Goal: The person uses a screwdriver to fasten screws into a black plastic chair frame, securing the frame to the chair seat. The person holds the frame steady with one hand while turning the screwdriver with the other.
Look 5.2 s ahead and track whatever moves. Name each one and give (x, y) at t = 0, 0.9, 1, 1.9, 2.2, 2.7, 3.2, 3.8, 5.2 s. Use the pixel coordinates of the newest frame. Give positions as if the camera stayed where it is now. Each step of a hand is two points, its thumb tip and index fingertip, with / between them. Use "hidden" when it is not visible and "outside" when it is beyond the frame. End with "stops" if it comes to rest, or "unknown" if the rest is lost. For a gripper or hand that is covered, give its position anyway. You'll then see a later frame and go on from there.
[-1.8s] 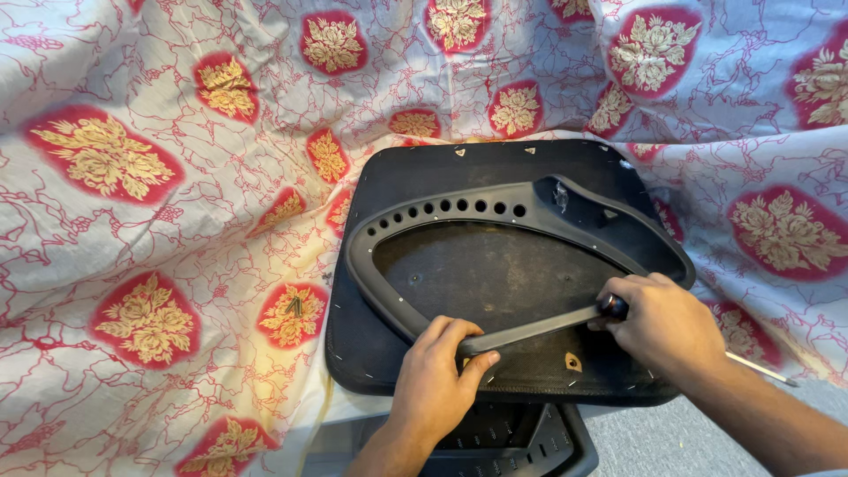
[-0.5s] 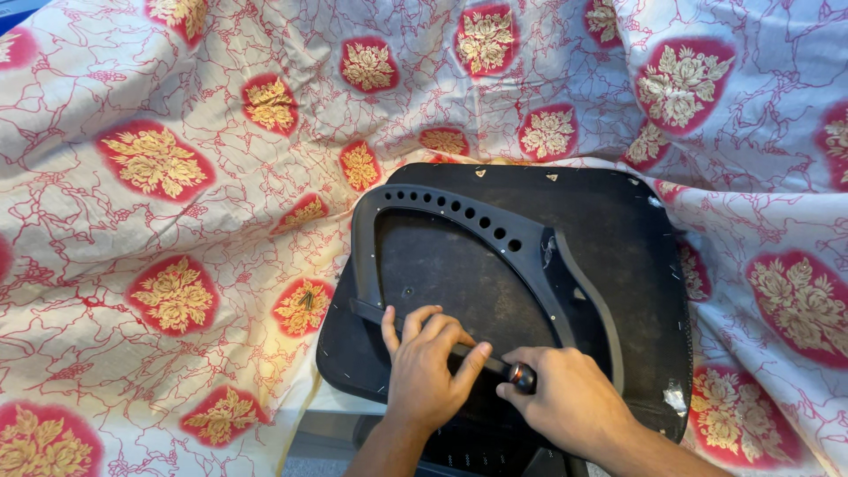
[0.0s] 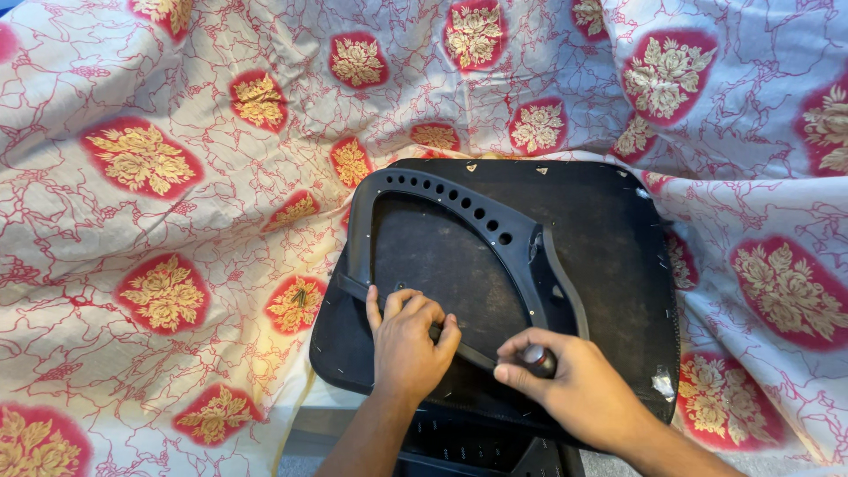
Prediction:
red and black screwdriver: (533, 358) (657, 350) (645, 360) (638, 372) (631, 372) (600, 343) (589, 351) (571, 342) (565, 332)
left hand: (455, 318)/(442, 328) (530, 340)/(519, 349) (531, 342)/(520, 350) (523, 337)/(515, 346) (523, 339)/(514, 350) (517, 336)/(509, 345) (518, 340)/(510, 350) (523, 337)/(512, 349) (533, 338)/(522, 356)
right hand: (493, 374)/(500, 362) (603, 351)/(621, 326) (603, 374)/(613, 325) (610, 374)/(636, 366) (601, 370)/(627, 363) (568, 360)/(597, 313) (581, 372)/(588, 341) (545, 366)/(543, 313) (564, 356)/(550, 309)

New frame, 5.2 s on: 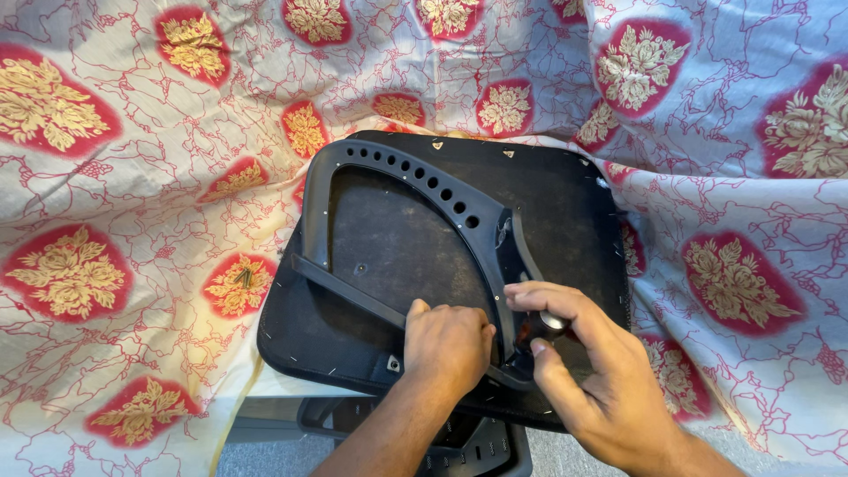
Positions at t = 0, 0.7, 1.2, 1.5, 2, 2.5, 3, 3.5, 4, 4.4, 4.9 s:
black plastic chair armrest frame: (466, 215) (470, 216) (480, 223) (486, 225) (485, 208) stops
red and black screwdriver: (538, 327) (541, 326) (552, 335) (561, 344) (585, 334) (584, 358) (604, 388) (608, 377) (607, 373) (608, 371) (592, 364)
left hand: (493, 327)/(480, 345) (523, 327)/(499, 327) (523, 319)/(508, 320) (525, 316)/(516, 332) (533, 319)/(536, 324) (531, 312)/(525, 303) (527, 309)/(525, 312) (528, 307)/(525, 314) (528, 308)/(526, 309) (531, 310)/(526, 311) (530, 308)/(532, 316)
right hand: (536, 352)/(525, 304) (545, 350)/(537, 293) (552, 360)/(538, 305) (558, 370)/(549, 319) (582, 361)/(592, 299) (585, 386)/(598, 336) (601, 416)/(625, 373) (607, 405)/(632, 358) (606, 396)/(631, 352) (607, 394)/(631, 348) (608, 390)/(619, 351)

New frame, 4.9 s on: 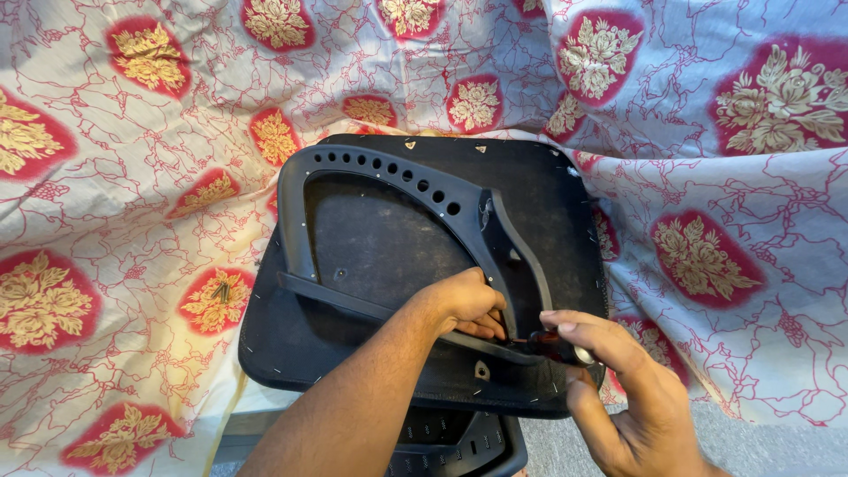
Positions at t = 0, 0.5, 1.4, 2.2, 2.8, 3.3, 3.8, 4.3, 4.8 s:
red and black screwdriver: (553, 347) (547, 340) (547, 310) (550, 331) (564, 328) (575, 331) (578, 335) stops
right hand: (570, 371)/(575, 331) (532, 360)/(544, 309) (544, 334)/(559, 277) (557, 361)/(550, 310) (564, 349)/(598, 300) (569, 352)/(625, 309) (568, 351)/(622, 310) (571, 353)/(630, 312) (571, 354)/(630, 314)

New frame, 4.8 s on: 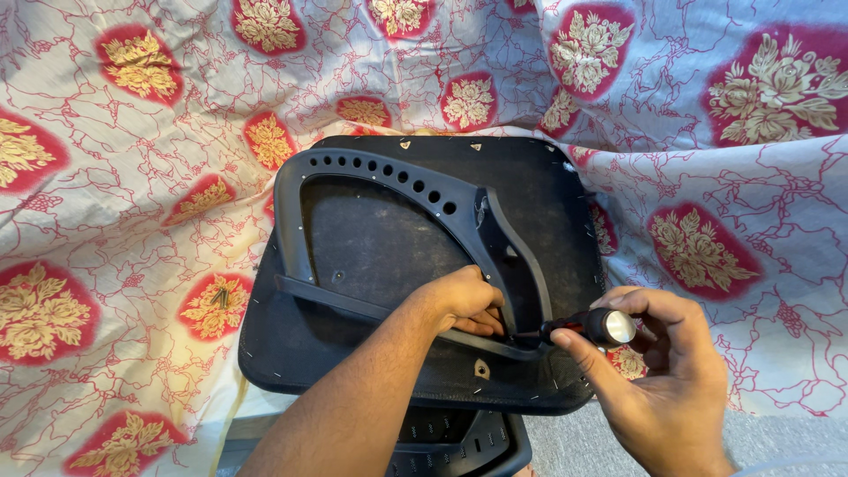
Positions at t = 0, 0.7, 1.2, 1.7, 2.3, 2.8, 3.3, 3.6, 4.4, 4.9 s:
red and black screwdriver: (576, 327) (575, 327) (561, 332) (545, 341) (548, 327) (546, 320) (557, 315) (553, 302) (590, 286) (630, 267)
left hand: (496, 295)/(498, 298) (495, 294)/(496, 296) (496, 294)/(495, 297) (495, 293)/(494, 294) (496, 295)/(496, 297) (497, 296)/(495, 292) (496, 293)/(492, 291) (501, 296)/(501, 299) (501, 289)/(507, 304) (482, 278)/(475, 292)
right hand: (566, 347)/(623, 305) (564, 344)/(620, 303) (556, 354)/(600, 310) (535, 359)/(545, 311) (547, 349)/(548, 297) (534, 339)/(555, 277) (564, 339)/(565, 284) (549, 329)/(574, 266) (600, 304)/(638, 243) (646, 278)/(705, 217)

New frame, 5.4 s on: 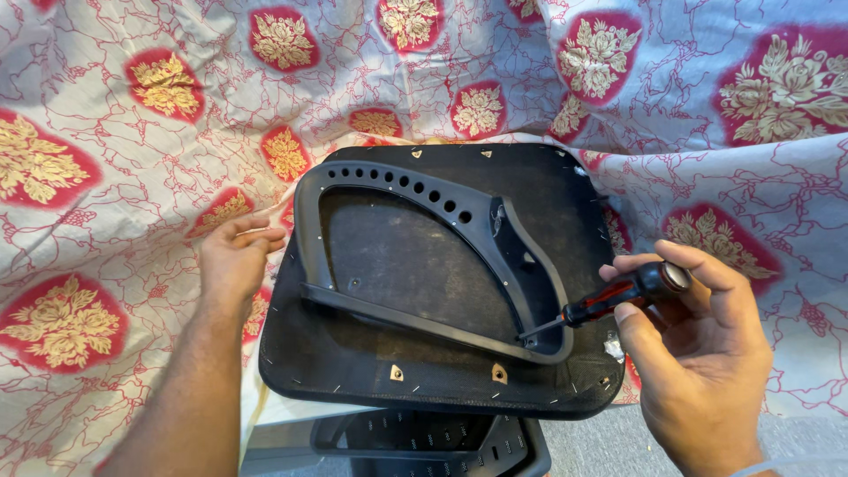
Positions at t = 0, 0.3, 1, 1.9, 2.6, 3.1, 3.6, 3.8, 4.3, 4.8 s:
black plastic chair armrest frame: (458, 212) (458, 212) (458, 212) (451, 232) stops
red and black screwdriver: (607, 299) (593, 307) (569, 304) (579, 296) (535, 281) (524, 286) (519, 284) (519, 283) (515, 277) (503, 277)
left hand: (263, 242)/(264, 221) (257, 265)/(259, 255) (237, 249)/(237, 240) (480, 357)/(458, 345) (487, 334)/(467, 323) (488, 336)/(471, 329) stops
right hand: (624, 309)/(666, 247) (612, 319)/(650, 255) (586, 316)/(622, 252) (585, 316)/(625, 264) (539, 296)/(569, 250) (525, 300)/(549, 255) (521, 296)/(544, 251) (519, 297)/(543, 252) (505, 290)/(542, 248) (508, 292)/(511, 240)

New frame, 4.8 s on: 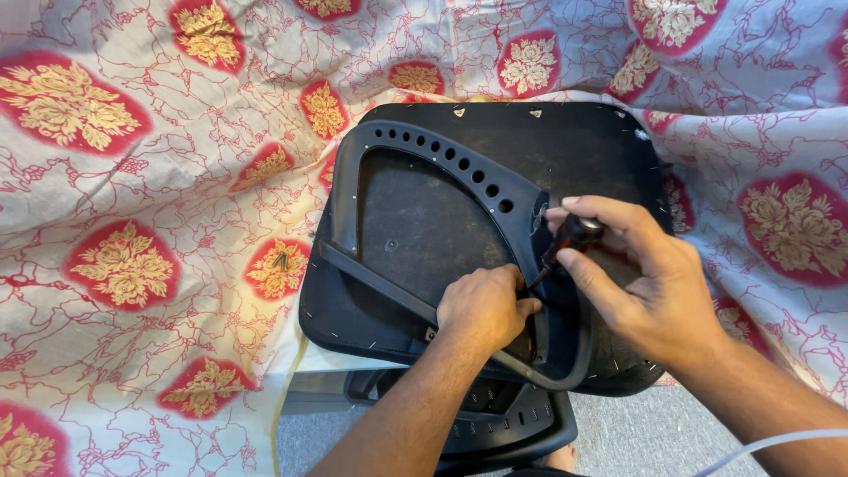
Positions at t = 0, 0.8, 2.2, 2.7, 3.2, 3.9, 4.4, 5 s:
right hand: (566, 262)/(575, 204) (563, 243)/(563, 196) (559, 255)/(561, 211) (554, 254)/(569, 199) (568, 237)/(578, 192) (552, 262)/(554, 211) (542, 254)/(546, 203) (556, 250)/(555, 194)

